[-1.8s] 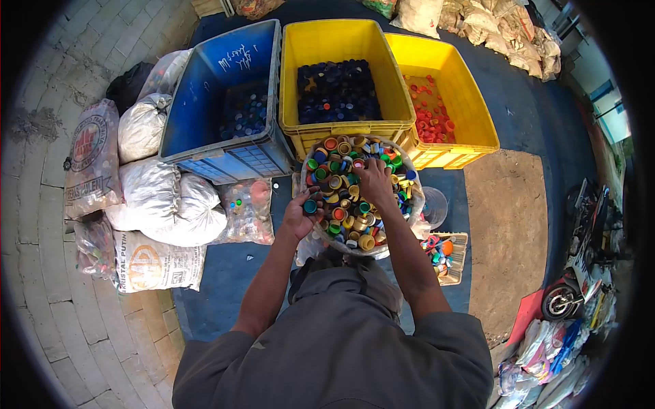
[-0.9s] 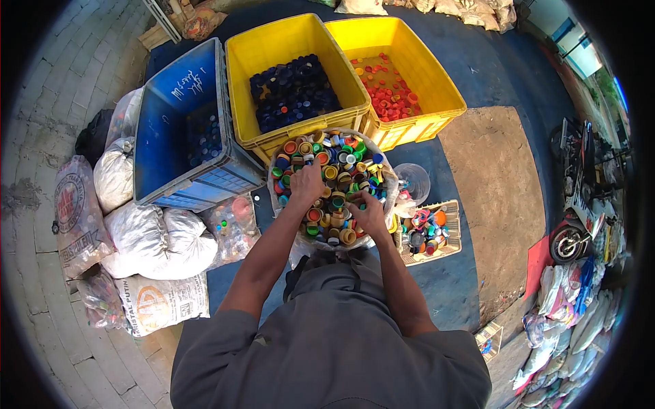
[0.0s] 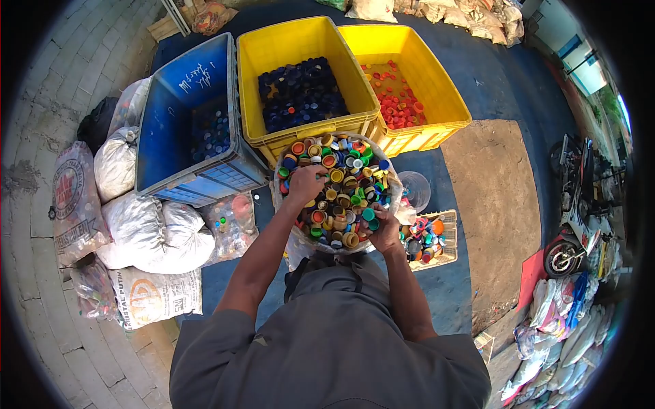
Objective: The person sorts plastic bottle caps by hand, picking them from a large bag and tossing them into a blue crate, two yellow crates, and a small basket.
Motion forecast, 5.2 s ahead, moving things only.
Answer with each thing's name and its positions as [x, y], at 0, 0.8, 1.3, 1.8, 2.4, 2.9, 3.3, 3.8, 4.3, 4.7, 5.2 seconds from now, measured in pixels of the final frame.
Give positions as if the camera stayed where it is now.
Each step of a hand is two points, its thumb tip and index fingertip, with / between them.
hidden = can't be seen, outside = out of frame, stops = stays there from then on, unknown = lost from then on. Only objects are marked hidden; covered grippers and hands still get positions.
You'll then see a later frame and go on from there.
bunch of teal-green bottle caps: [302, 181] [308, 173] [278, 207] [281, 200] [219, 179] hidden hidden hidden hidden hidden hidden
bunch of teal-green bottle caps: [372, 222] [372, 211] [371, 203] [354, 213] [253, 170] hidden hidden hidden hidden hidden hidden
left hand: [327, 179]/[325, 172] [319, 173]/[317, 168] [271, 187]/[277, 192] [272, 185]/[283, 183] [216, 175]/[215, 166] [154, 146]/[178, 147] [218, 192]/[229, 193] [306, 207]/[306, 206] [309, 222]/[307, 220] [318, 233]/[312, 221] [323, 219]/[317, 211]
right hand: [377, 208]/[374, 210] [356, 202]/[364, 195] [377, 191]/[369, 186] [363, 193]/[353, 196] [253, 177]/[250, 159] [225, 141]/[227, 130] [332, 186]/[334, 173] [373, 200]/[373, 192] [377, 190]/[374, 180] [376, 207]/[373, 197] [369, 217]/[368, 207]

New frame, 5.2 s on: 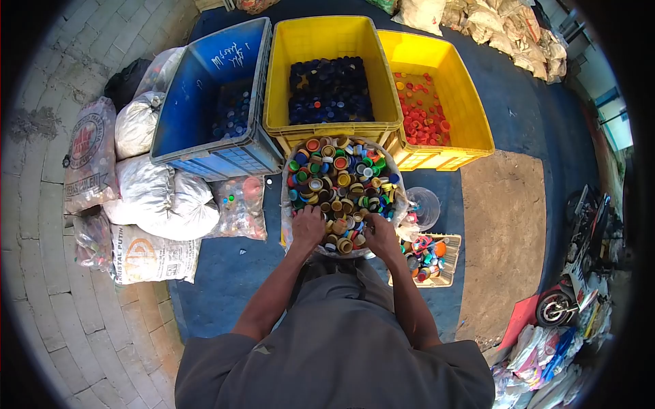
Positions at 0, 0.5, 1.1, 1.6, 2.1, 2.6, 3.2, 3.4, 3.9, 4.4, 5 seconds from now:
bunch of red and orange bottle caps: hidden hidden [340, 215] hidden hidden hidden hidden hidden hidden [357, 240] [388, 226]
left hand: [323, 220]/[318, 210] [339, 215]/[335, 200] [323, 197]/[329, 192] [322, 199]/[315, 194] [298, 215]/[298, 215] [343, 216]/[335, 192] [340, 228]/[336, 211] [349, 255]/[352, 239] [345, 249]/[347, 231] [330, 196]/[319, 188] [356, 240]/[359, 227]
right hand: [366, 228]/[368, 217] [345, 201]/[331, 200] [343, 197]/[330, 198] [350, 175]/[354, 171] [342, 168]/[343, 161] [349, 200]/[342, 200] [367, 211]/[371, 209] [365, 246]/[362, 233] [373, 209]/[384, 199] [355, 244]/[363, 243] [388, 217]/[383, 221]

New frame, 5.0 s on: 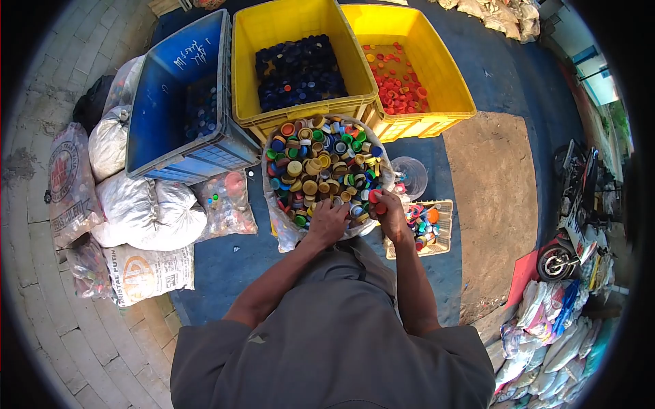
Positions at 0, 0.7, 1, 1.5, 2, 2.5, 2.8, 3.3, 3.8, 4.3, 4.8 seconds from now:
bunch of red and orange bottle caps: [378, 201] hidden hidden hidden hidden [324, 194] [346, 190] [373, 177] hidden hidden hidden
bunch of red bottle caps: hidden [283, 207] hidden hidden hidden [271, 209] [289, 195] [335, 173] hidden hidden hidden
left hand: [347, 220]/[348, 207] [280, 195]/[284, 196] [284, 206]/[275, 203] [276, 210]/[270, 206] [271, 204]/[272, 207] [270, 198]/[267, 197] [288, 182]/[287, 184] [333, 163]/[337, 155] [404, 80]/[406, 77] [272, 158]/[277, 153] [292, 192]/[291, 189]
right hand: [377, 193]/[372, 197] [336, 197]/[339, 201] [301, 209]/[303, 203] [287, 213]/[288, 208] [282, 211]/[287, 207] [323, 186]/[320, 182] [353, 182]/[339, 170] [373, 185]/[374, 162] [419, 97]/[417, 90] [405, 151]/[408, 140] [379, 158]/[372, 143]

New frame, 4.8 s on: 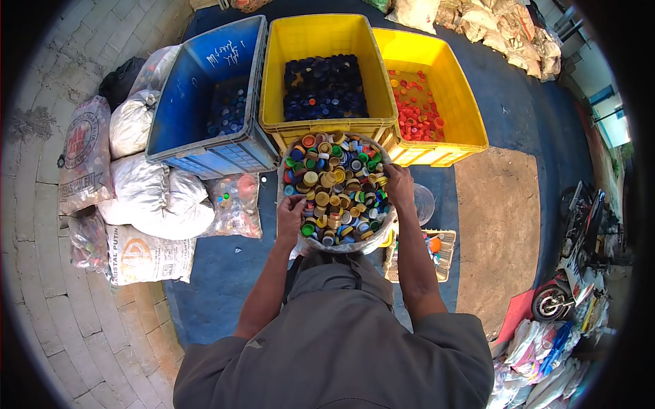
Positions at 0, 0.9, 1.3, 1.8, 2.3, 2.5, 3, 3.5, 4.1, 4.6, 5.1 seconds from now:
bunch of dark blue bottle caps: hidden [320, 205] [303, 201] [283, 197] [264, 192] [266, 207] [272, 211] [285, 207] [301, 202] [308, 214] [323, 224]
left hand: [305, 200]/[305, 197] [321, 193]/[328, 188] [288, 158]/[281, 151] [298, 153]/[290, 145] [256, 172]/[262, 182] [261, 185]/[266, 192] [271, 189]/[275, 188] [324, 183]/[325, 180] [295, 183]/[304, 184] [296, 184]/[307, 196] [330, 199]/[336, 209]
right hand: [391, 179]/[386, 164] [368, 201]/[373, 190] [380, 201]/[383, 189] [384, 208]/[385, 198] [324, 170]/[328, 169] [302, 152]/[295, 147] [297, 158]/[292, 143] [328, 184]/[331, 175] [388, 190]/[391, 184] [386, 207]/[387, 203] [380, 202]/[385, 203]

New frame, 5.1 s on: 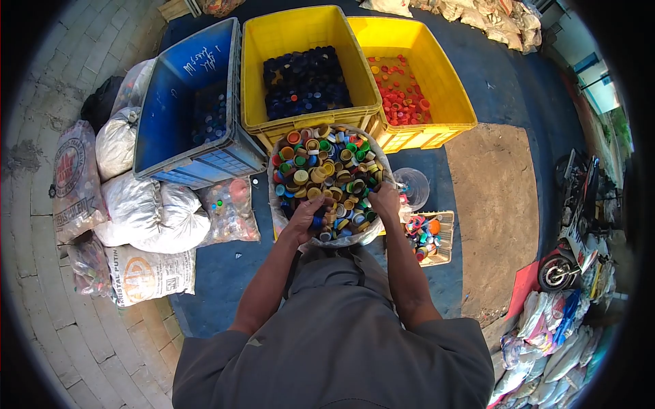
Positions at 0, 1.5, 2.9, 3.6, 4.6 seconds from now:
bunch of dark blue bottle caps: [317, 220] [318, 204] hidden hidden hidden
left hand: [322, 194]/[329, 203] [309, 182]/[321, 183] [268, 135]/[276, 133] [302, 198]/[293, 186] [306, 178]/[292, 167]
right hand: [373, 191]/[378, 192] [367, 191]/[358, 177] [373, 148]/[372, 141] [369, 176]/[371, 170] [329, 182]/[332, 160]

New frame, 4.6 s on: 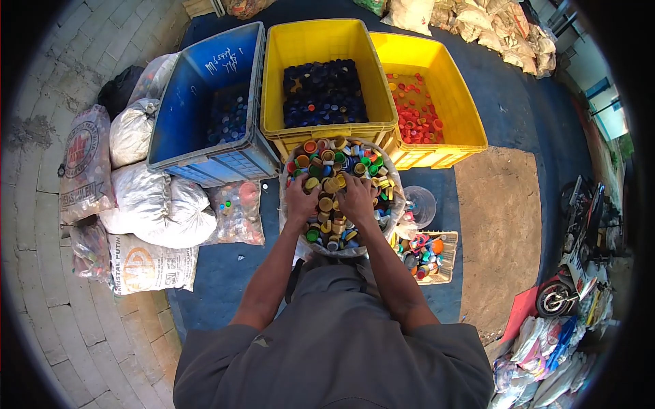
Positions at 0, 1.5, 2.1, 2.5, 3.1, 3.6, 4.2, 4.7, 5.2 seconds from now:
black eyeglass frame: hidden hidden hidden [378, 218] [382, 222] [441, 265] hidden hidden hidden
left hand: [319, 187]/[307, 175] [387, 181]/[392, 174] [345, 185]/[344, 180] [340, 187]/[339, 183] [357, 196]/[357, 194] [374, 209]/[373, 212] [314, 204]/[315, 206] [312, 218]/[310, 214] [332, 228]/[325, 218]
right hand: [342, 193]/[346, 172] [430, 252]/[433, 250] [386, 229]/[386, 226] [416, 208]/[424, 204] [407, 239]/[408, 236] [436, 278]/[434, 277] [391, 218]/[396, 211] [338, 229]/[343, 218] [392, 215]/[401, 211]

